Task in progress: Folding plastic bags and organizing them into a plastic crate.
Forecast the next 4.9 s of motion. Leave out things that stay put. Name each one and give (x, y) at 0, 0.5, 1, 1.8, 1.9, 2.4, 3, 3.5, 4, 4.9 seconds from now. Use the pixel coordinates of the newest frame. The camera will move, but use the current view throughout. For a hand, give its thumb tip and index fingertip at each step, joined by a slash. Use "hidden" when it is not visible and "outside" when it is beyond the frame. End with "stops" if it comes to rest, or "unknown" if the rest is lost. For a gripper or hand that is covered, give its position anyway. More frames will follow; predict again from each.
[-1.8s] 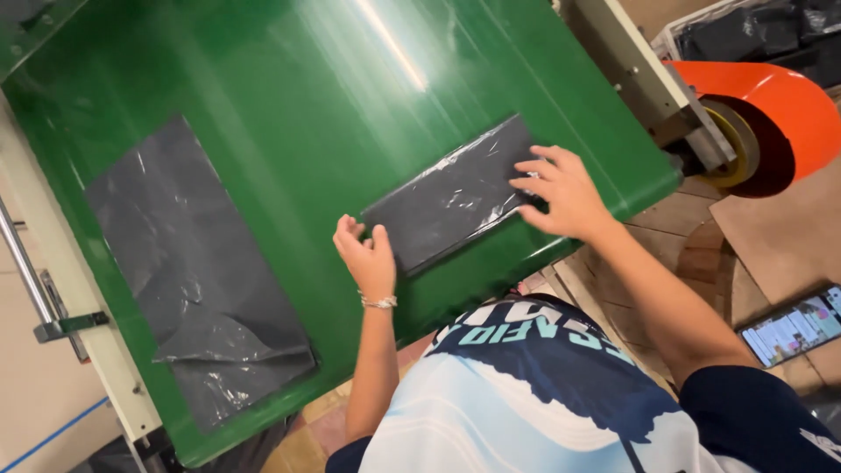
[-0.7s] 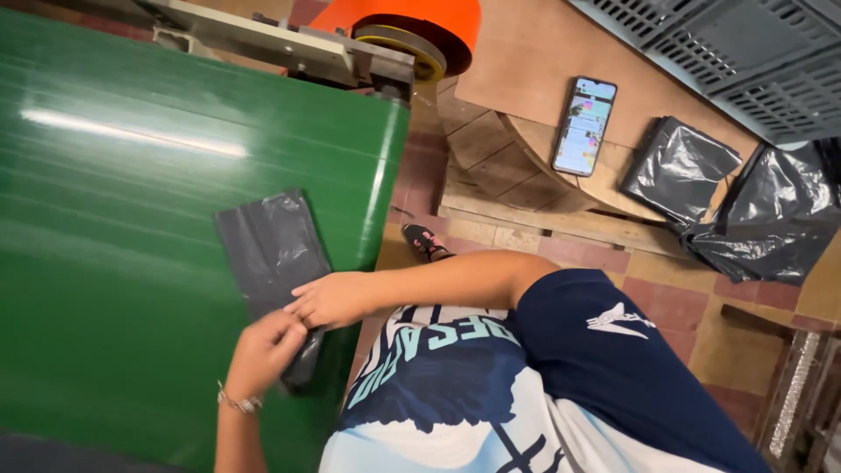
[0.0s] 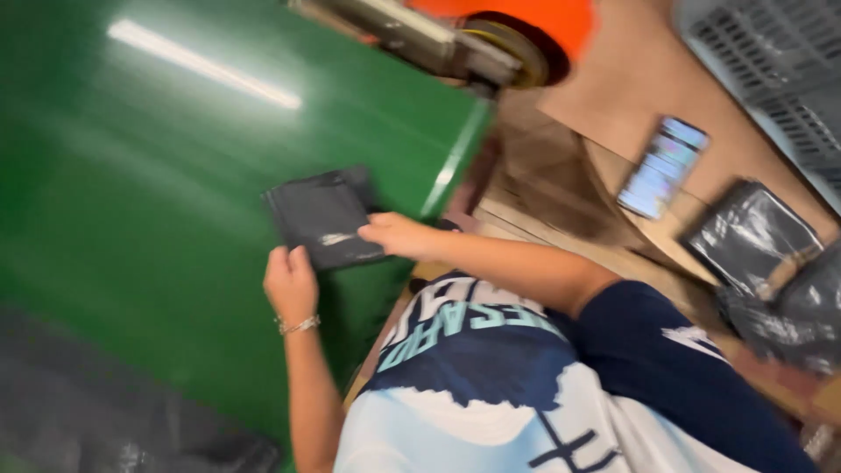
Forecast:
black plastic bag: (325, 219) (346, 208) (333, 215) stops
black plastic bag: (92, 407) (92, 407) (114, 442) outside outside outside (66, 457) (99, 391) (74, 429) (88, 449)
left hand: (298, 248)/(294, 260) (303, 237)/(296, 242) (163, 430)/(157, 418) outside outside outside outside outside outside/(47, 428) outside
right hand: (358, 232)/(353, 235) (392, 224)/(394, 210) (303, 385)/(286, 381) (244, 440)/(232, 438) (242, 424)/(222, 432) outside/(196, 472) (93, 373)/(84, 373) (70, 323)/(30, 296) (81, 360)/(47, 367) (155, 426)/(104, 438)

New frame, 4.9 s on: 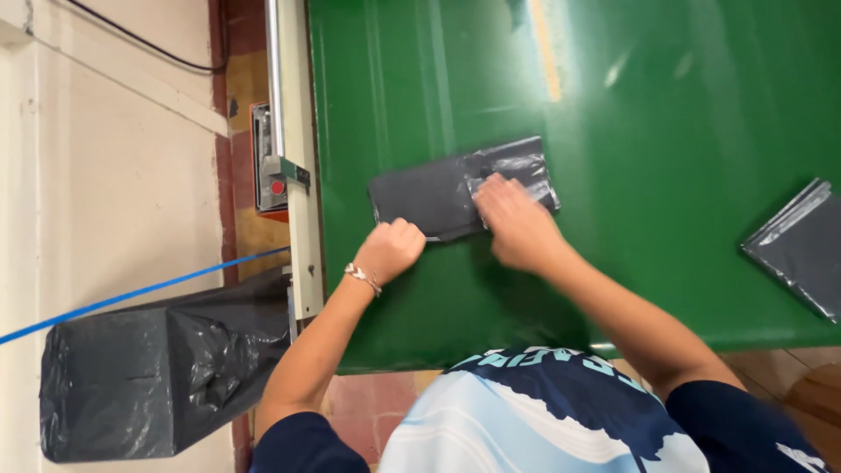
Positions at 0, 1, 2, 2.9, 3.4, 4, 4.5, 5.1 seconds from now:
black plastic bag: (460, 191) (529, 212) outside outside outside outside outside outside
left hand: (418, 237)/(410, 245) (489, 187)/(483, 181) (772, 208)/(760, 201) outside outside outside outside outside
right hand: (503, 229)/(481, 198) (528, 230)/(526, 226) outside outside outside outside outside outside

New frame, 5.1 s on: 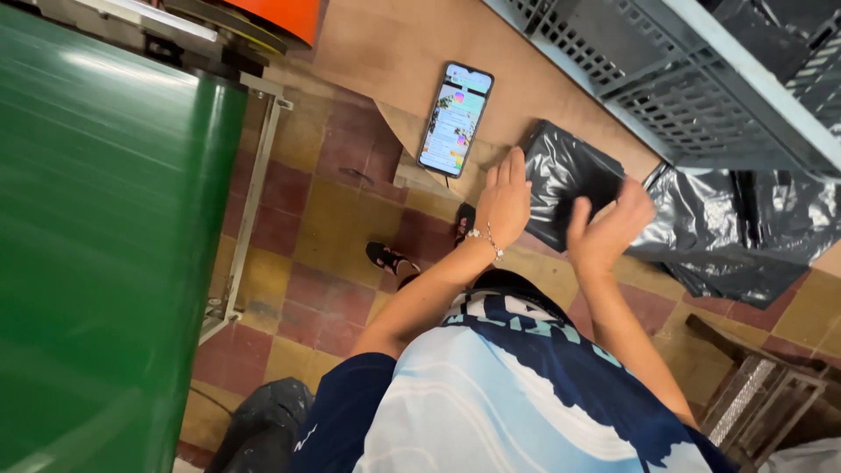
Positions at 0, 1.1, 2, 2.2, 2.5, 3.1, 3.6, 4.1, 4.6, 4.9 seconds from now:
black plastic bag: (568, 181) (538, 209) hidden hidden hidden hidden hidden hidden hidden hidden
black plastic bag: hidden outside outside outside outside (26, 243) outside (42, 267) (47, 263) (86, 237)
left hand: (527, 182)/(518, 149) (279, 307)/(258, 287) (177, 325)/(124, 324) (130, 339)/(127, 340) (28, 404)/(31, 396) outside outside/(3, 251) (63, 322)/(65, 311) (125, 316)/(124, 318) (24, 247)/(104, 254)
right hand: (579, 196)/(621, 178) (452, 202)/(460, 169) (143, 187)/(155, 167) (89, 205)/(52, 160) (99, 195)/(111, 204) outside outside (84, 211)/(73, 221) (138, 296)/(73, 306) (156, 265)/(171, 267)

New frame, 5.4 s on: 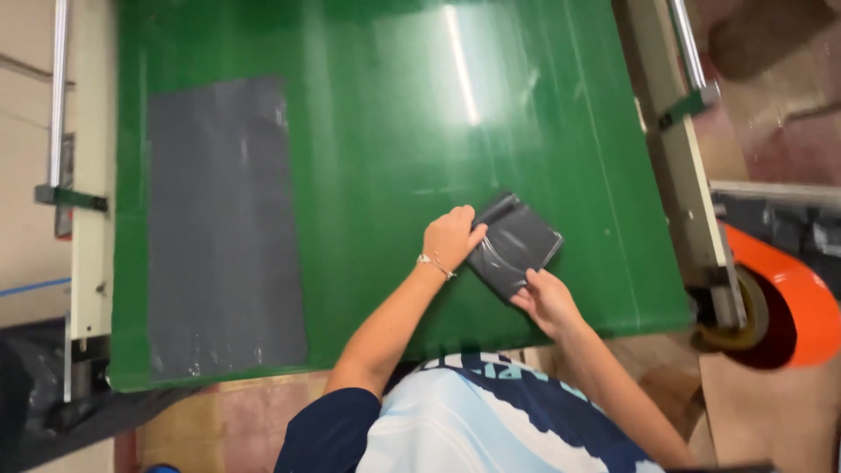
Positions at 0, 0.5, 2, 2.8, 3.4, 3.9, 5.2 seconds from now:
black plastic bag: (223, 226) (223, 226) (261, 154) (249, 179) (242, 185) (265, 249) (481, 236)
left hand: (488, 226)/(467, 224) (353, 365)/(329, 312) (171, 160)/(170, 168) (120, 154)/(180, 152) (173, 220)/(170, 226) (219, 228)/(231, 257) (454, 219)/(435, 211)
right hand: (528, 272)/(525, 273) (366, 352)/(342, 313) (267, 76)/(281, 80) (260, 181)/(244, 177) (254, 206)/(241, 192) (252, 288)/(239, 281) (497, 262)/(546, 238)

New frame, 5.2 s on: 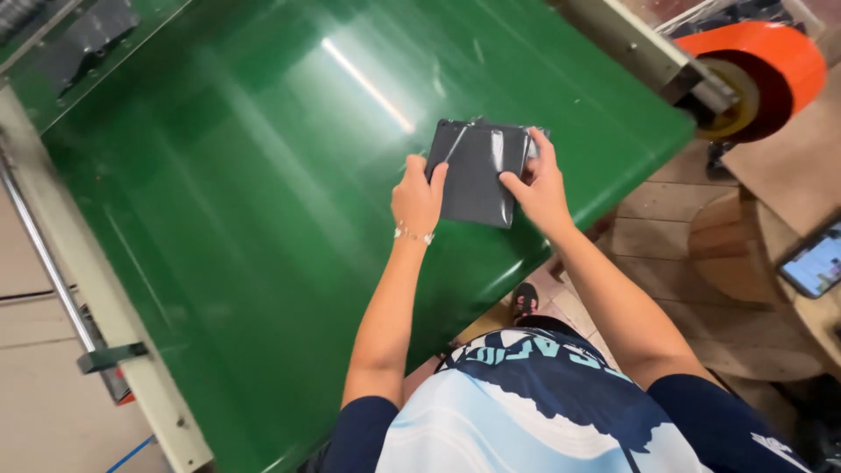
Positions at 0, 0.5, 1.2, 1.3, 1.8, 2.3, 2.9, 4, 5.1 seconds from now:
black plastic bag: (477, 173) (502, 161) (573, 227) (588, 279) (729, 362) outside outside hidden hidden
left hand: (446, 165)/(426, 171) (470, 151)/(449, 154) (560, 237)/(554, 232) (579, 272)/(571, 265) (698, 343)/(678, 315) outside outside outside outside
right hand: (503, 175)/(531, 128) (518, 162)/(540, 119) (572, 240)/(568, 184) (590, 273)/(584, 241) (779, 366)/(782, 353) outside outside outside outside

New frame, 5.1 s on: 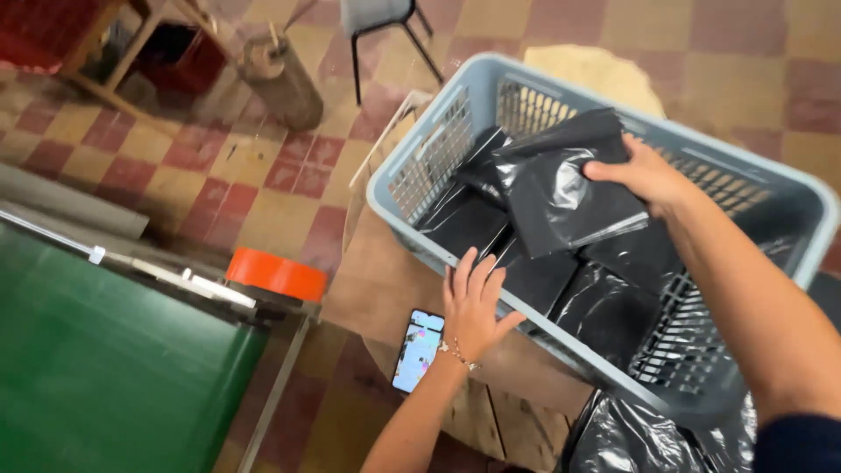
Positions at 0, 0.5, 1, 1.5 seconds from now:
stack of folded black bags: (568, 184) (468, 235) hidden hidden
left hand: (530, 318)/(503, 272) (529, 326)/(506, 275) (375, 390)/(372, 311) outside
right hand: (584, 175)/(605, 144) (458, 224)/(454, 209) (366, 281)/(358, 265) outside

